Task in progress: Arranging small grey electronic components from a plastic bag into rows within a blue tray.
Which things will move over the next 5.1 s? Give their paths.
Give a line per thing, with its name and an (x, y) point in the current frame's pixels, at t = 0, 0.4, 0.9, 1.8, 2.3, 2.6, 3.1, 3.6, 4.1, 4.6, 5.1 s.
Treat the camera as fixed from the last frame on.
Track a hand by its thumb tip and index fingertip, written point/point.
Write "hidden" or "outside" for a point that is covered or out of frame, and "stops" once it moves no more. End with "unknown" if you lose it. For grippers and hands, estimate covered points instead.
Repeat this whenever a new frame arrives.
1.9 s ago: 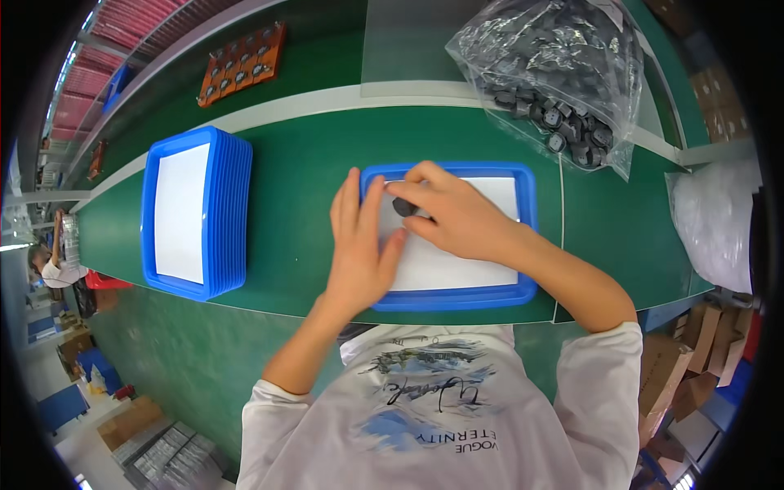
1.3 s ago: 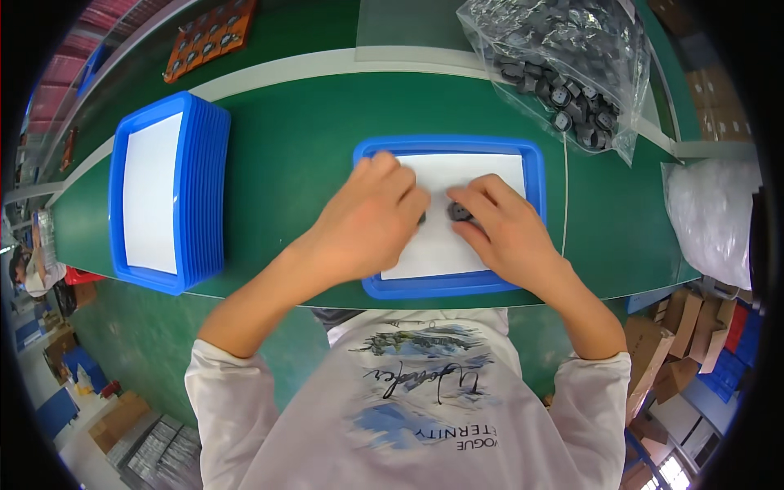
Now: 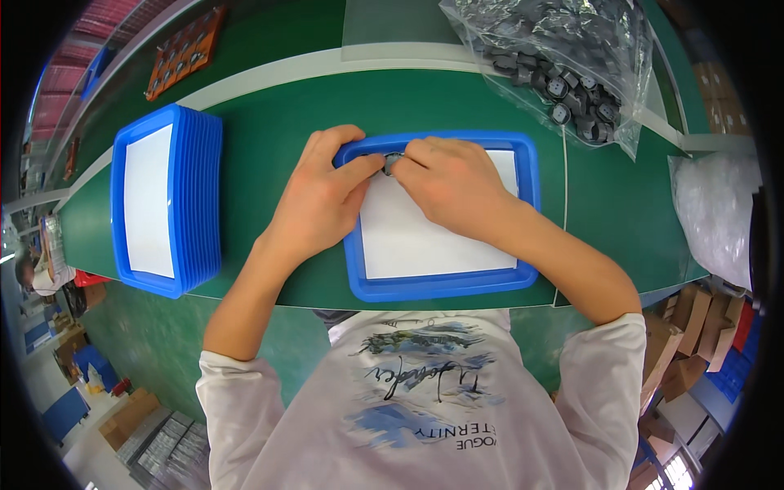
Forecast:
small grey component: (393, 163) (419, 173) (427, 171) stops
small grey component: hidden hidden hidden hidden hidden hidden (527, 158) (509, 173) (510, 175) (505, 178) (505, 178)
small grey component: hidden hidden hidden (548, 132) (548, 132) (547, 138) (580, 191) (525, 186) stops
left hand: (354, 179)/(372, 159) (384, 190)/(402, 162) (508, 81)/(492, 67) (450, 192)/(466, 174) (442, 186)/(454, 166) (502, 78)/(505, 64) (515, 147)/(516, 132) (494, 196)/(510, 183) (494, 191)/(508, 184) (507, 156)/(510, 134) (382, 118)/(388, 87)
right hand: (411, 181)/(407, 176) (428, 191)/(434, 186) (531, 110)/(550, 102) (497, 205)/(497, 198) (499, 182)/(505, 171) (539, 138)/(545, 123) (572, 207)/(573, 178) (526, 208)/(530, 195) (537, 205)/(535, 197) (547, 123)/(555, 105) (589, 179)/(592, 167)

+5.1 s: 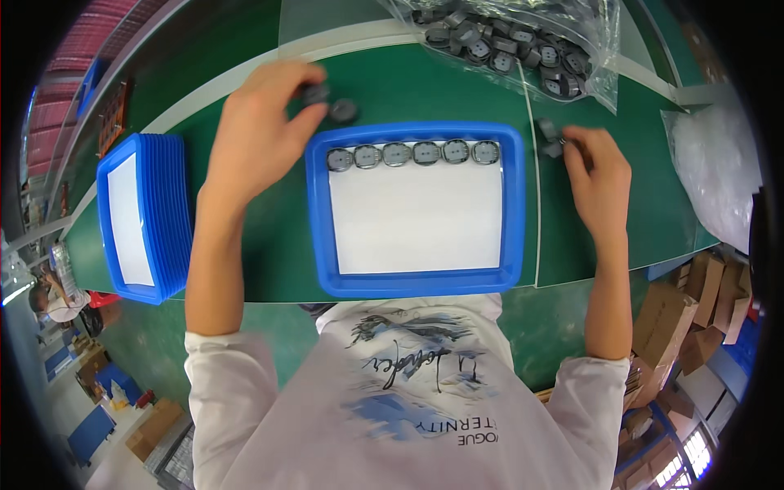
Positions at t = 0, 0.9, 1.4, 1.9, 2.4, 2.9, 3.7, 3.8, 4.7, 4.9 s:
small grey component: (314, 93) (357, 194) (343, 181) stops
small grey component: (554, 148) (552, 182) (469, 202) (372, 184) stops
small grey component: (343, 110) (228, 184) (228, 184) (228, 184) (232, 189) (236, 226) (248, 224) (248, 221) (396, 183) (394, 176)
small grey component: hidden (546, 148) (546, 148) (546, 148) hidden hidden (568, 178) (570, 180) (428, 186) (425, 177)
left hand: (315, 110)/(315, 79) (353, 209)/(358, 187) (339, 202)/(342, 192) (345, 202)/(342, 195) (242, 193)/(234, 166) (241, 236)/(231, 214) (257, 230)/(248, 218) (256, 228)/(247, 210) (393, 202)/(407, 187) (394, 193)/(406, 179)
right hand: (567, 143)/(570, 128) (561, 194)/(563, 177) (492, 219)/(487, 211) (400, 208)/(397, 200) (517, 132)/(516, 96) (561, 159)/(555, 137) (572, 189)/(572, 174) (572, 198)/(572, 184) (450, 201)/(447, 201) (447, 191)/(443, 191)

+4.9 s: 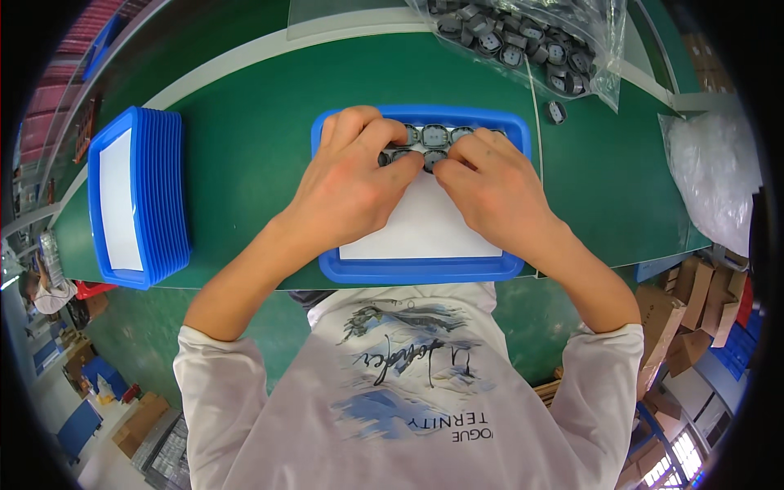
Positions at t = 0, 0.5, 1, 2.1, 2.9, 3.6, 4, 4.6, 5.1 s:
small grey component: hidden hidden hidden (254, 148) (259, 160) (468, 162) stops
small grey component: (556, 111) (557, 113) (552, 156) (561, 180) (561, 178) (492, 169) stops
small grey component: hidden hidden hidden hidden (335, 98) (335, 98) (308, 111) (277, 128) (302, 146)
small grey component: hidden hidden hidden hidden hidden hidden hidden (528, 32) (441, 223)
left hand: (399, 178)/(412, 164) (365, 177)/(389, 134) (407, 132)/(422, 100) (253, 157)/(246, 142) (260, 176)/(256, 162) (447, 189)/(456, 180) (340, 92)/(346, 71) (279, 125)/(284, 109) (331, 221)/(346, 198)
right hand: (453, 177)/(449, 178) (556, 116)/(555, 95) (552, 179)/(554, 166) (566, 193)/(564, 182) (568, 194)/(567, 180) (498, 190)/(499, 183) (540, 98)/(544, 76) (515, 23)/(525, 9) (434, 251)/(447, 233)

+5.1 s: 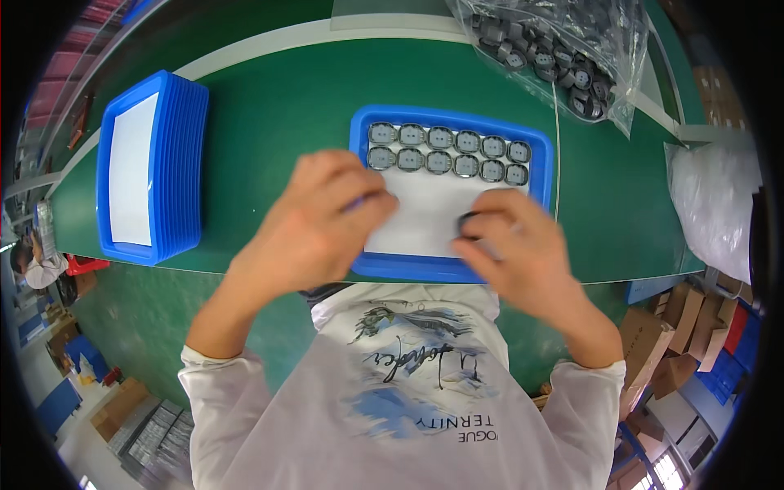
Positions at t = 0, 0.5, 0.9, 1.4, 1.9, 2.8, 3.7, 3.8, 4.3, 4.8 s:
small grey component: (335, 137) (362, 162) (384, 183) stops
small grey component: (468, 224) (416, 203) (408, 185) stops
small grey component: hidden hidden hidden hidden (326, 105) hidden (377, 207) stops
small grey component: hidden hidden hidden hidden (590, 150) (408, 215) stops
small grey component: hidden hidden hidden hidden hidden hidden hidden (496, 48) (305, 113) (345, 134)
small grey component: hidden hidden hidden hidden hidden hidden hidden hidden (526, 79) (551, 110)
left hand: (362, 213)/(382, 190) (371, 217)/(389, 198) (371, 206)/(375, 196) (492, 33)/(491, 28) (312, 99)/(326, 89) (368, 227)/(389, 211) (486, 48)/(492, 37) (480, 41)/(482, 31) (298, 115)/(302, 93) (425, 203)/(451, 182)
right hand: (458, 251)/(473, 235) (433, 221)/(424, 209) (422, 205)/(418, 194) (511, 30)/(516, 19) (584, 166)/(590, 138) (430, 237)/(420, 227) (519, 83)/(518, 74) (533, 89)/(533, 82) (531, 90)/(529, 76) (557, 127)/(558, 119)

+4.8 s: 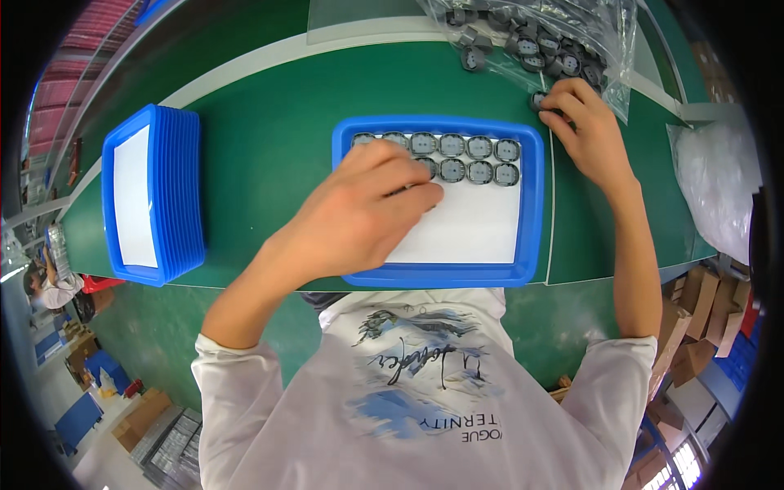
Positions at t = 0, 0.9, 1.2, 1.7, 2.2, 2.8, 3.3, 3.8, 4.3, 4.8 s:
small grey component: (331, 148) (419, 194) stops
small grey component: (539, 100) (448, 194) stops
small grey component: hidden hidden hidden (344, 94) (320, 120) (294, 153) (475, 200) stops
small grey component: hidden hidden (497, 61) (579, 197) (578, 196) (577, 196) (497, 201) stops
small grey component: hidden hidden hidden (541, 123) (541, 123) (541, 123) (541, 123) (563, 152) (580, 178) (472, 240)
left hand: (409, 212)/(433, 189) (431, 101)/(446, 81) (482, 45)/(473, 37) (349, 79)/(353, 72) (283, 173)/(283, 154) (301, 171)/(303, 161) (462, 221)/(472, 209) (504, 71)/(506, 56) (487, 42)/(486, 38) (404, 254)/(412, 245)
right hand: (548, 117)/(548, 109) (481, 115)/(489, 101) (499, 60)/(492, 39) (574, 197)/(588, 198) (588, 211)/(587, 197) (580, 209)/(585, 197) (512, 227)/(508, 218) (539, 142)/(525, 120) (578, 191)/(588, 188) (490, 259)/(486, 253)

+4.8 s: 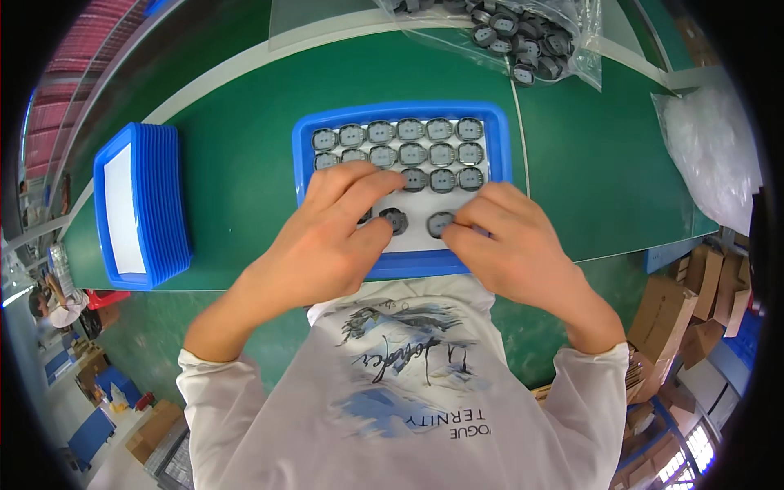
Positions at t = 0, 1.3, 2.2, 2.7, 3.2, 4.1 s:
small grey component: (392, 222) (386, 207) stops
small grey component: (441, 224) (414, 205) stops
small grey component: (523, 75) (531, 87) (470, 205) stops
small grey component: hidden hidden (466, 49) (352, 104) (263, 169) (266, 205)
small grey component: hidden hidden (490, 61) (481, 63) (563, 179) (378, 244)
left hand: (373, 242)/(377, 232) (477, 38)/(472, 20) (435, 226)/(455, 201) (469, 56)/(474, 40) (267, 187)/(258, 178) (270, 219)/(269, 195)
right hand: (463, 243)/(456, 236) (526, 95)/(536, 91) (483, 229)/(486, 222) (491, 74)/(478, 50) (555, 183)/(568, 164) (402, 264)/(404, 254)

